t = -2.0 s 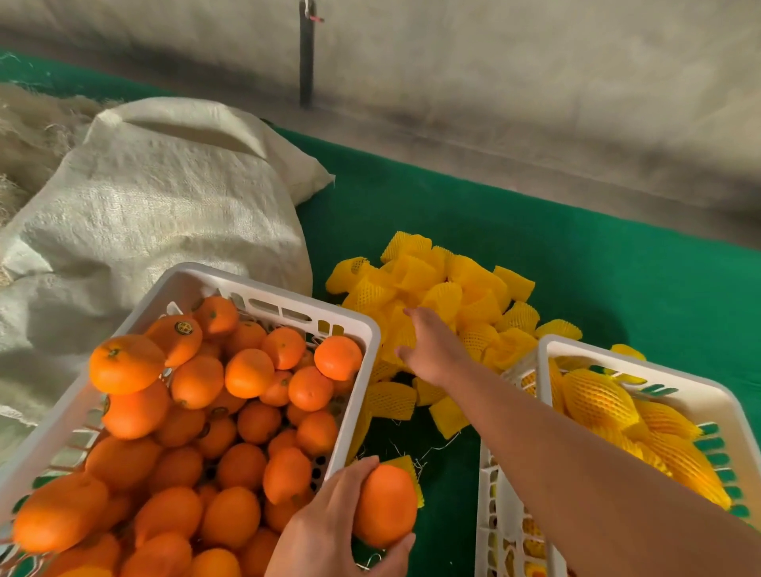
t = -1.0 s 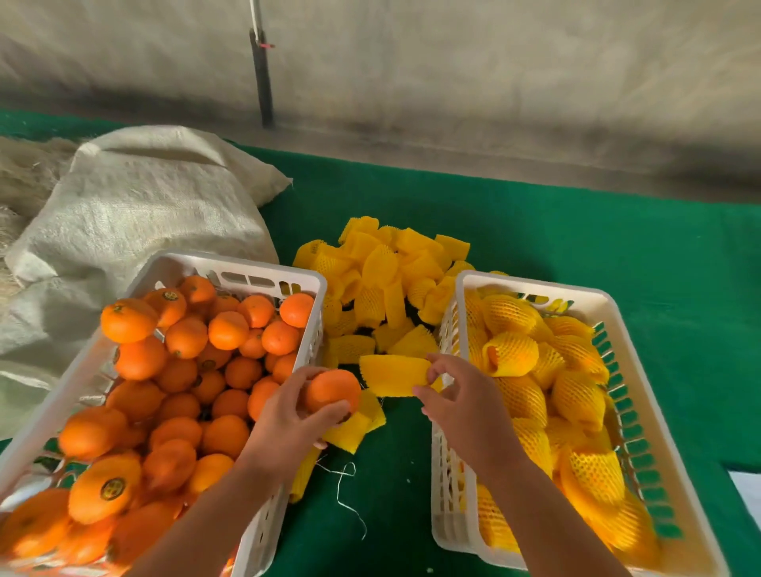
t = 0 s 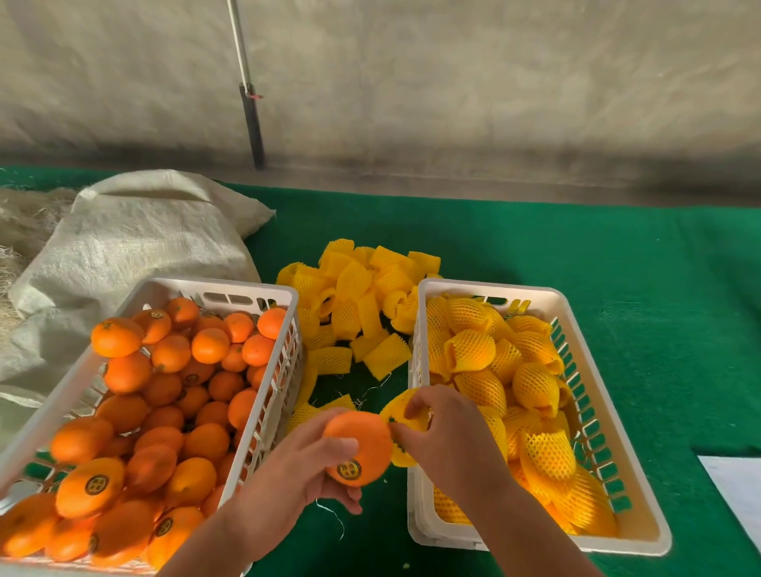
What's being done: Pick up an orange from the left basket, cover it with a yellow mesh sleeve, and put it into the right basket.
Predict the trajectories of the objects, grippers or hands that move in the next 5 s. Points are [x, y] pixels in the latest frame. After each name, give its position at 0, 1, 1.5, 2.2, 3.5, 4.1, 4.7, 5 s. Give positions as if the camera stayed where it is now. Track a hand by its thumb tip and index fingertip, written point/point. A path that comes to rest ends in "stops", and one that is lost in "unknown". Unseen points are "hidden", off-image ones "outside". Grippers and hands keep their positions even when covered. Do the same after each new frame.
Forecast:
orange with sticker: [358, 447] [355, 474] [361, 440] [355, 426] [371, 446] [403, 437] hidden hidden
yellow mesh sleeve: [404, 426] [378, 424] [372, 411] [356, 409] [369, 448] [402, 440] [448, 379] [448, 379]
left hand: [359, 443]/[367, 413] [371, 495]/[367, 448] [384, 435]/[358, 419] [387, 443]/[345, 396] [364, 420]/[358, 418] [356, 440]/[360, 427] [234, 456]/[235, 470] [226, 461]/[228, 454]
right hand: [384, 420]/[401, 405] [400, 441]/[386, 378] [375, 456]/[376, 394] [355, 474]/[365, 403] [342, 495]/[380, 390] [402, 425]/[422, 402] [451, 390]/[461, 375] [409, 429]/[421, 407]

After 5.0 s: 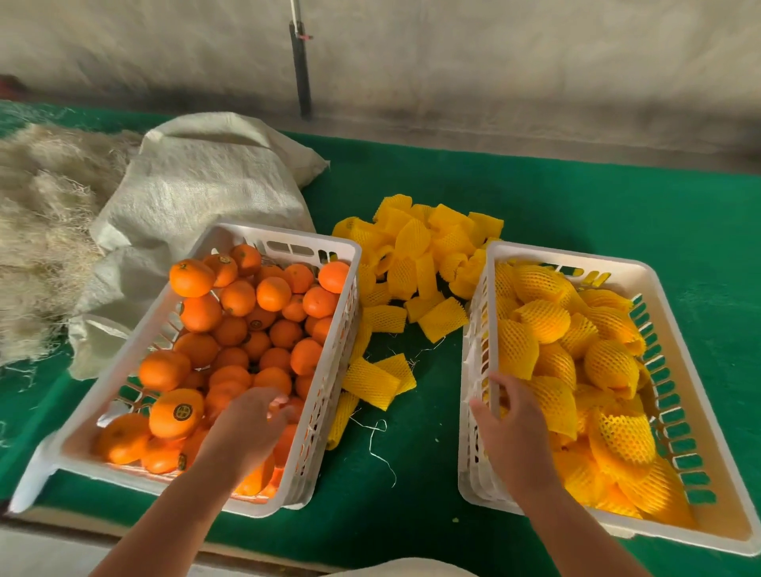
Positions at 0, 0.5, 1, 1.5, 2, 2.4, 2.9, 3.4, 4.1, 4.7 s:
orange with sticker: [176, 413] [176, 413] [176, 413] [175, 409] [194, 385] [339, 357] [366, 379] [369, 375] [367, 372] [436, 429]
yellow mesh sleeve: [396, 374] [396, 374] [396, 374] [396, 374] [396, 374] [396, 374] [396, 374] [391, 371] [387, 352] [423, 348]
left hand: [292, 405]/[294, 398] [274, 389]/[280, 370] [282, 382]/[283, 364] [217, 423]/[198, 380] [222, 396]/[202, 357] [345, 351]/[336, 332] [383, 400]/[381, 352] [388, 411]/[389, 366] [385, 395]/[385, 353] [454, 463]/[461, 395]
right hand: [475, 395]/[488, 374] [481, 415]/[475, 383] [482, 416]/[475, 383] [482, 419]/[475, 384] [480, 418]/[473, 384] [479, 415]/[472, 384] [416, 378]/[410, 362] [402, 370]/[407, 358] [406, 362]/[409, 357] [444, 367]/[452, 367]

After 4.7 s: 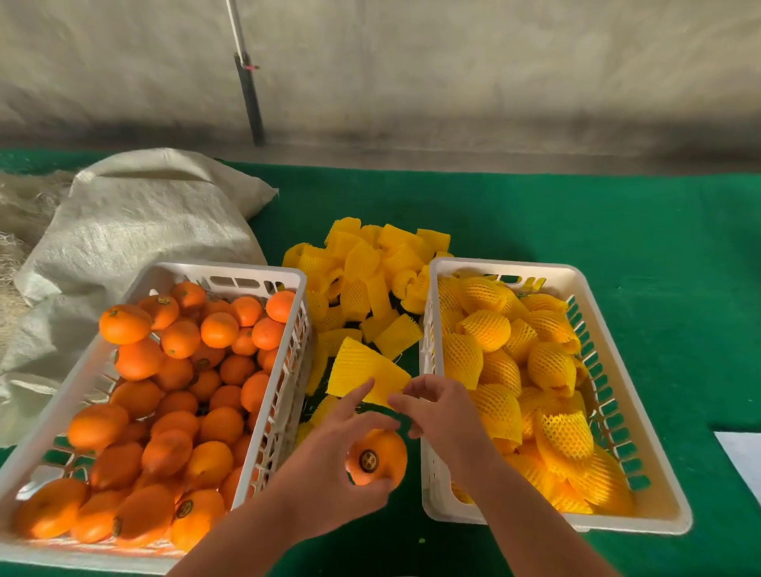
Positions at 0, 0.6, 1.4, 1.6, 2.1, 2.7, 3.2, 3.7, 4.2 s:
orange with sticker: [376, 458] [385, 469] [353, 426] [362, 425] [371, 436] [341, 418] [378, 411] [399, 417] [368, 430]
yellow mesh sleeve: [367, 374] [396, 404] [396, 426] [394, 426] [384, 407] [354, 406] [379, 412] [397, 417] [369, 432]
left hand: [398, 490]/[402, 419] [408, 488]/[390, 402] [349, 418]/[330, 401] [368, 417]/[352, 402] [387, 443]/[365, 411] [364, 427]/[320, 387] [397, 467]/[354, 398] [373, 459]/[372, 432] [359, 408]/[361, 400]
right hand: [388, 391]/[396, 389] [419, 400]/[404, 394] [395, 454]/[403, 392] [381, 457]/[396, 394] [372, 460]/[391, 394] [356, 474]/[349, 414] [343, 446]/[401, 354] [373, 427]/[428, 357] [371, 449]/[403, 374]

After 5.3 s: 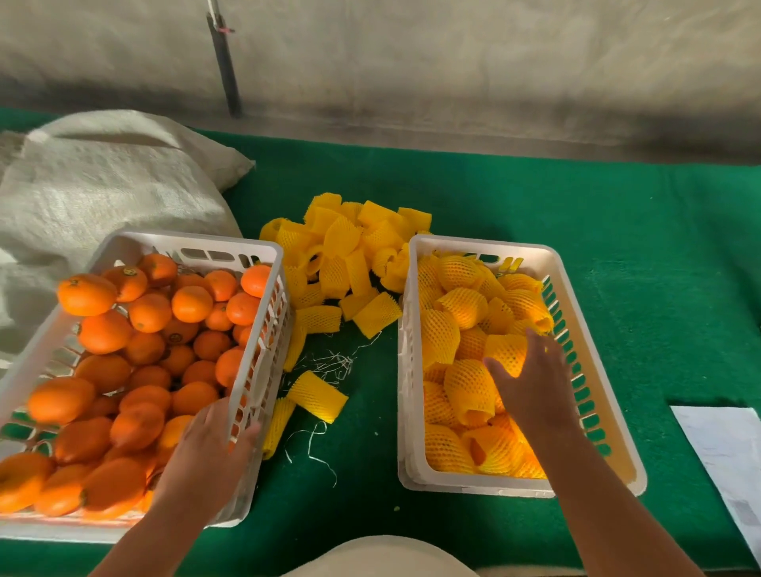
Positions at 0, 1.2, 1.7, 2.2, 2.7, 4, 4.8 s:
orange with sticker: [137, 428] [125, 406] [219, 370] [264, 408] [261, 390] [336, 440] [315, 370]
yellow mesh sleeve: [317, 396] [317, 396] [317, 396] [317, 396] [319, 378] [359, 393] [363, 377]
left hand: [261, 427]/[241, 411] [173, 417]/[139, 382] [223, 362]/[248, 357] [308, 436]/[298, 379] [311, 435]/[305, 381] [378, 430]/[355, 399] [329, 334]/[322, 340]
right hand: [487, 359]/[528, 331] [402, 421]/[396, 388] [391, 422]/[402, 381] [328, 411]/[324, 394] [312, 423]/[313, 388] [353, 394]/[352, 353] [348, 407]/[349, 395]

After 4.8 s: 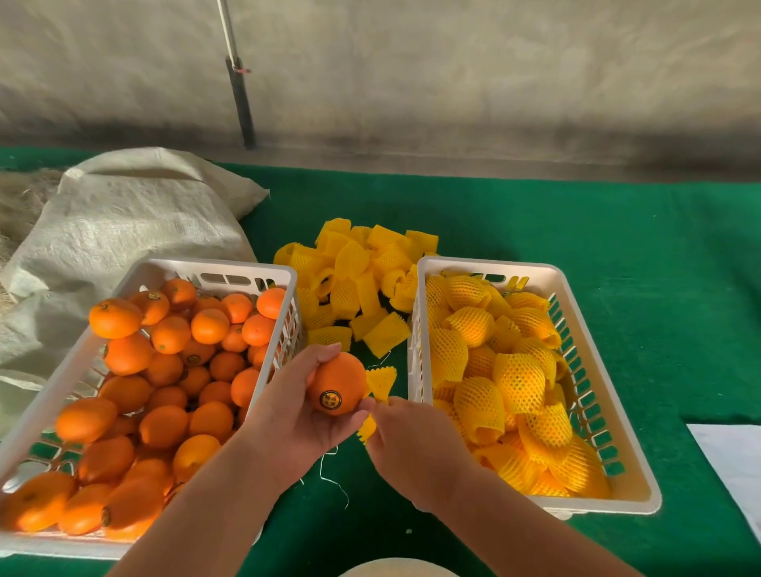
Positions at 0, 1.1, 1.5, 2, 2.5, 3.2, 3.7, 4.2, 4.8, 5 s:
orange with sticker: [337, 383] [365, 408] [349, 399] [329, 387] [373, 391] [379, 415] [402, 436] [536, 434] hidden hidden
yellow mesh sleeve: [377, 395] [378, 398] [366, 383] [340, 380] [373, 389] [378, 416] [400, 438] [536, 434] [515, 445] [515, 445]
left hand: [346, 351]/[339, 358] [374, 421]/[359, 390] [379, 400]/[343, 378] [350, 407]/[321, 382] [393, 440]/[359, 389] [375, 399]/[374, 401] [387, 419]/[391, 410] [229, 405]/[225, 397] [222, 456]/[226, 453] [205, 450]/[202, 430]
right hand: [364, 423]/[365, 412] [363, 434]/[372, 385] [349, 448]/[364, 402] [350, 431]/[378, 361] [340, 409]/[396, 338] [351, 447]/[385, 355] [393, 427]/[411, 397] [511, 447]/[546, 399] [525, 454]/[536, 429] [509, 461]/[513, 446]

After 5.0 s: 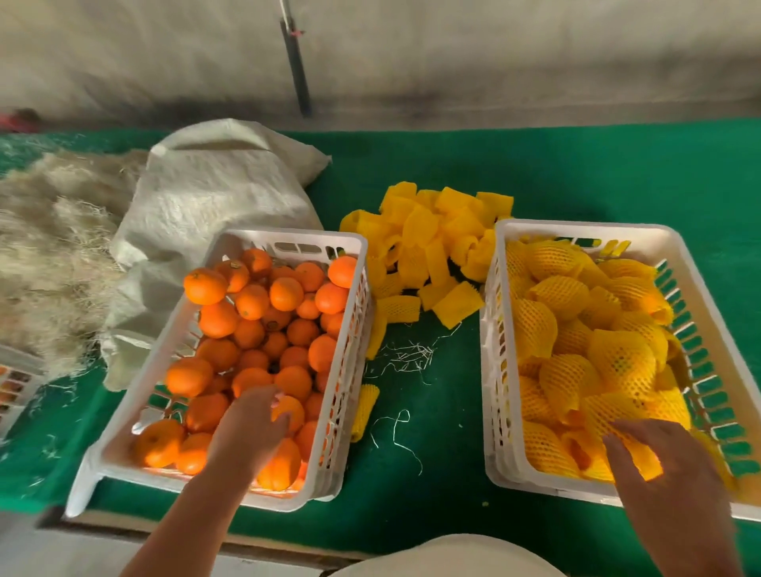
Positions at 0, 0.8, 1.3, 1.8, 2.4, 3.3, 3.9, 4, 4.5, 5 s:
orange with sticker: [293, 383] [289, 382] [288, 355] [328, 346] [368, 359] [369, 358] [430, 386] [463, 405] [482, 427] [424, 351]
yellow mesh sleeve: [397, 309] [397, 309] [397, 309] [397, 309] [397, 309] [410, 305] [465, 351] [470, 351] [489, 374] [474, 390]
left hand: [288, 411]/[284, 392] [300, 389]/[292, 371] [285, 344]/[276, 344] [343, 352]/[327, 325] [395, 383]/[374, 332] [398, 388]/[379, 335] [443, 402]/[439, 346] [479, 421]/[478, 353] [502, 430]/[478, 386] [414, 325]/[429, 342]
right hand: [608, 447]/[615, 432] [572, 418]/[567, 402] [565, 415]/[559, 396] [486, 376]/[481, 362] [412, 316]/[410, 309] [413, 324]/[409, 297] [457, 330]/[466, 315] [461, 341]/[471, 318] [506, 378]/[501, 354] [507, 449]/[469, 399]

